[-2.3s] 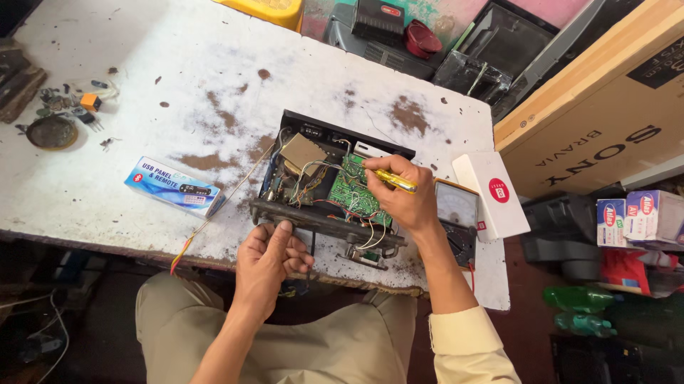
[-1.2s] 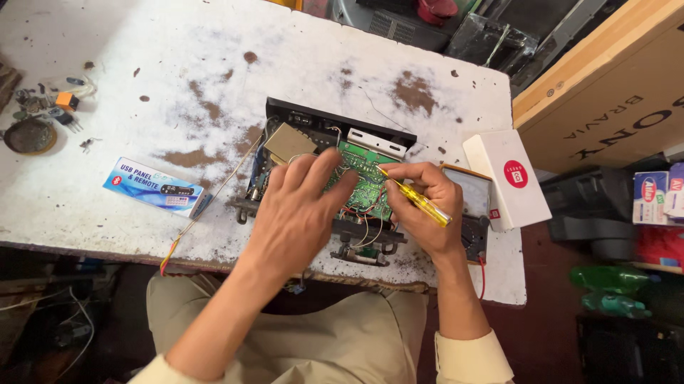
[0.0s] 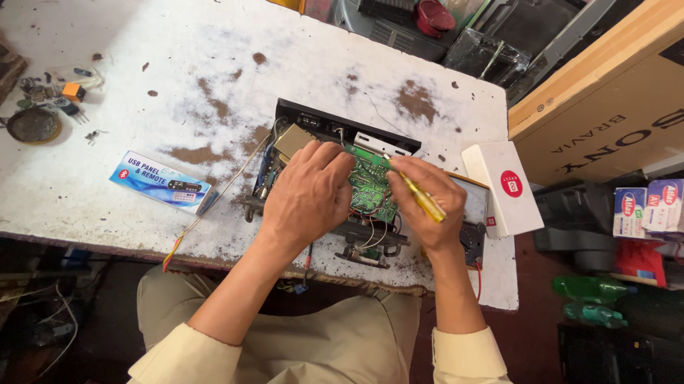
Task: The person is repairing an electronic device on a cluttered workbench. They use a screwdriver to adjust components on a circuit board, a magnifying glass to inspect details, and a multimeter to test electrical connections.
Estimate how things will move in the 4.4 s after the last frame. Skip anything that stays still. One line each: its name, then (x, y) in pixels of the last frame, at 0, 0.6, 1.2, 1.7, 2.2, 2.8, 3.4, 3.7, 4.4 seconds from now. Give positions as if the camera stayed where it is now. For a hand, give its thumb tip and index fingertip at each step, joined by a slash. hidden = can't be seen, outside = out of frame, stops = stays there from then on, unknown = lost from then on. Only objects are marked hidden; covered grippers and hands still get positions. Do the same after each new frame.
yellow-handled screwdriver: (420, 195) (401, 178) (425, 166) (428, 161) (428, 168) (422, 166) (424, 166) (426, 167) (419, 163)
left hand: (341, 182)/(348, 165) (342, 183)/(344, 183) (339, 181)/(348, 167) (338, 186)/(342, 182) (337, 184)/(343, 178) (337, 180)/(342, 181) stops
right hand: (393, 177)/(396, 161) (379, 164)/(377, 161) (394, 152)/(404, 152) (399, 146)/(408, 145) (383, 164)/(425, 152) (381, 162)/(416, 154) (384, 164)/(413, 155) (388, 165)/(413, 156) (378, 162)/(412, 152)

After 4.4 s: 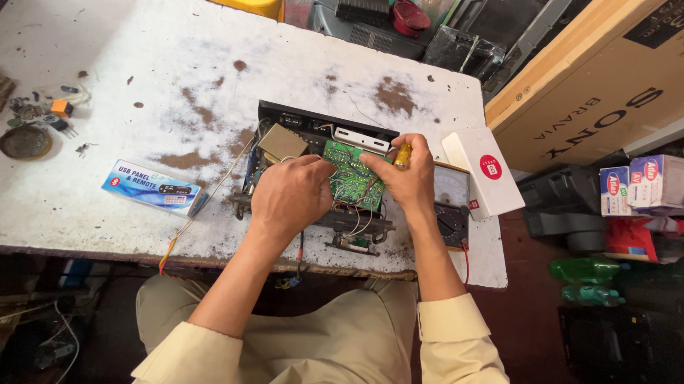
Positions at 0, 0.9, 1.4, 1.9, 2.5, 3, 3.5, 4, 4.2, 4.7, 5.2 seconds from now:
yellow-handled screwdriver: (403, 156) (423, 162) (451, 211) (456, 227) (481, 217) (458, 222) (468, 226) (456, 211) (446, 212) (434, 220) (432, 220)
black magnifying glass: hidden hidden hidden hidden hidden hidden (300, 350) (362, 209) (368, 217) (365, 221) (367, 223)
left hand: (322, 177)/(326, 179) (335, 165)/(340, 165) (332, 222)/(333, 210) (222, 293)/(216, 286) (260, 230)/(242, 213) (233, 215)/(221, 211) (284, 374)/(291, 335) (352, 245)/(337, 210) (355, 252)/(341, 217) (352, 259)/(338, 225) (354, 259)/(341, 225)
right hand: (364, 158)/(395, 146) (400, 142)/(399, 144) (425, 191)/(421, 180) (431, 207)/(430, 195) (452, 195)/(448, 190) (435, 201)/(434, 190) (443, 202)/(439, 193) (425, 196)/(426, 190) (416, 198)/(421, 189) (401, 197)/(405, 191) (402, 193)/(407, 186)

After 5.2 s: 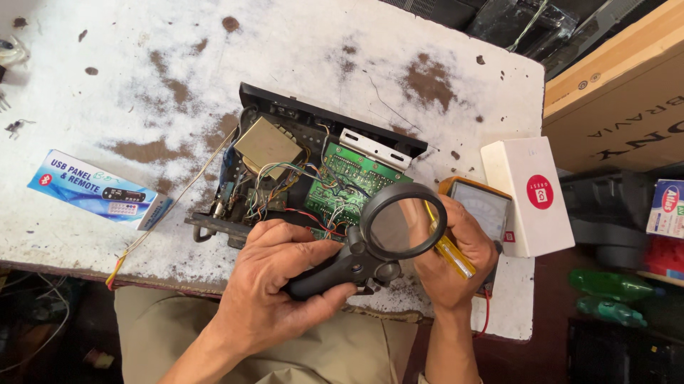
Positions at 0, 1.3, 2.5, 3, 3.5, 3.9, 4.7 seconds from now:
black magnifying glass: (368, 249) (374, 251) (385, 251) stops
left hand: (346, 291)/(335, 250) (351, 293)/(340, 248) (360, 293)/(347, 246) stops
right hand: (418, 210)/(426, 202) (406, 215)/(419, 202) (419, 215)/(434, 198) (422, 215)/(435, 198) (412, 218)/(429, 199) (412, 223)/(430, 203) (437, 249)/(447, 220)

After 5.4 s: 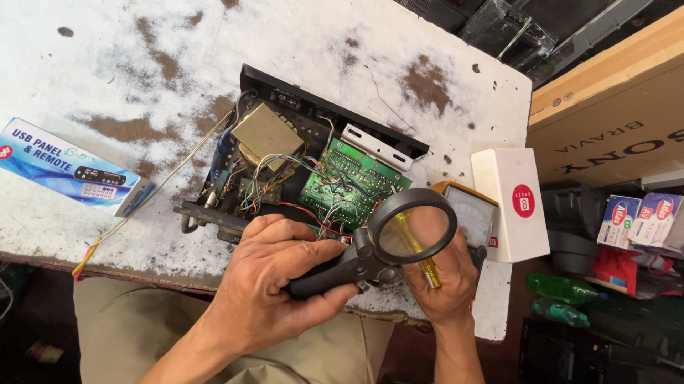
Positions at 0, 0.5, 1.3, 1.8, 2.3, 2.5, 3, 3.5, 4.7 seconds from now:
left hand: (348, 292)/(339, 248) (347, 293)/(337, 247) (344, 292)/(336, 247) (343, 293)/(335, 248) (345, 293)/(336, 248) (344, 292)/(335, 247) (343, 293)/(335, 248) (343, 293)/(335, 248) (332, 281)/(324, 241)
right hand: (401, 248)/(420, 220) (401, 247)/(419, 219) (398, 248)/(417, 220) (398, 250)/(417, 220) (397, 248)/(417, 218) (397, 249)/(417, 218) (399, 248)/(417, 220) (398, 250)/(417, 220) (394, 239)/(409, 205)

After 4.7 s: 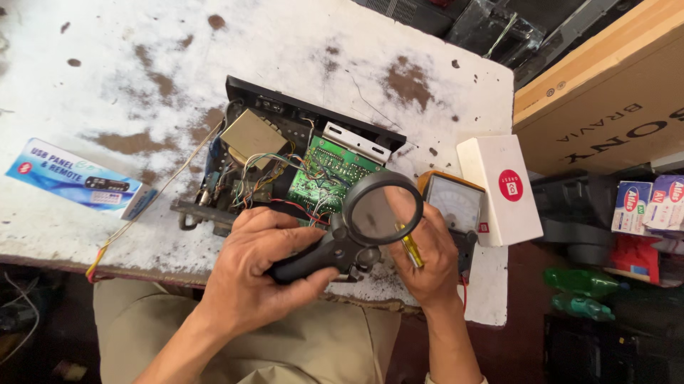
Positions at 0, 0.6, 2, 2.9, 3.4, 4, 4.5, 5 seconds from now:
yellow-handled screwdriver: (408, 243) (397, 217) (399, 216) (395, 215) (393, 215) (392, 215) (395, 215) (406, 211)
black magnifying glass: (352, 235) (130, 261) outside outside stops
left hand: (328, 274)/(317, 236) (135, 303)/(110, 272) (18, 176)/outside (335, 179)/(348, 152) (349, 191)/(366, 160) (340, 179)/(347, 152) (322, 173)/(334, 149) (162, 260)/(158, 244)
right hand: (388, 232)/(400, 199) (377, 216)/(389, 193) (377, 213)/(388, 192) (375, 213)/(386, 191) (373, 214)/(385, 190) (373, 214)/(383, 190) (374, 213)/(386, 189) (388, 206)/(399, 188)

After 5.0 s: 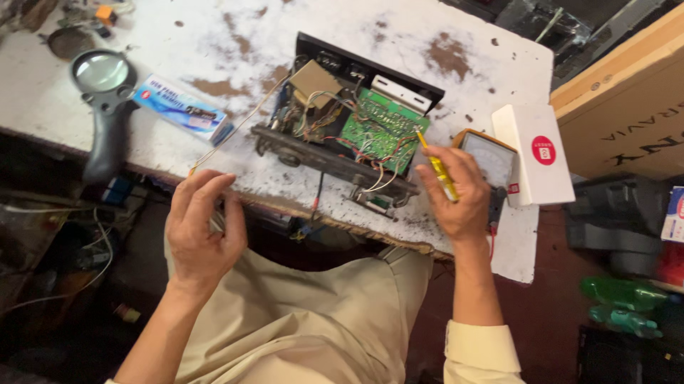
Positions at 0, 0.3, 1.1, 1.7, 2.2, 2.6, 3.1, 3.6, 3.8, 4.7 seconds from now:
yellow-handled screwdriver: (439, 172) (495, 190) (531, 226) (454, 239) (459, 249) (493, 210) (490, 161) (451, 126) (453, 125) (463, 128)
left hand: (230, 190)/(230, 174) (258, 201)/(258, 192) (309, 148)/(303, 163) (318, 145)/(315, 166) (310, 150)/(308, 174) (311, 157)/(299, 168) (309, 163)/(301, 172) stops
right hand: (422, 167)/(434, 151) (475, 169)/(487, 165) (512, 203)/(521, 197) (428, 215)/(426, 214) (482, 223)/(439, 223) (486, 196)/(467, 190) (465, 136)/(463, 128) (410, 119)/(439, 122) (413, 117)/(434, 119) (426, 123)/(437, 119)

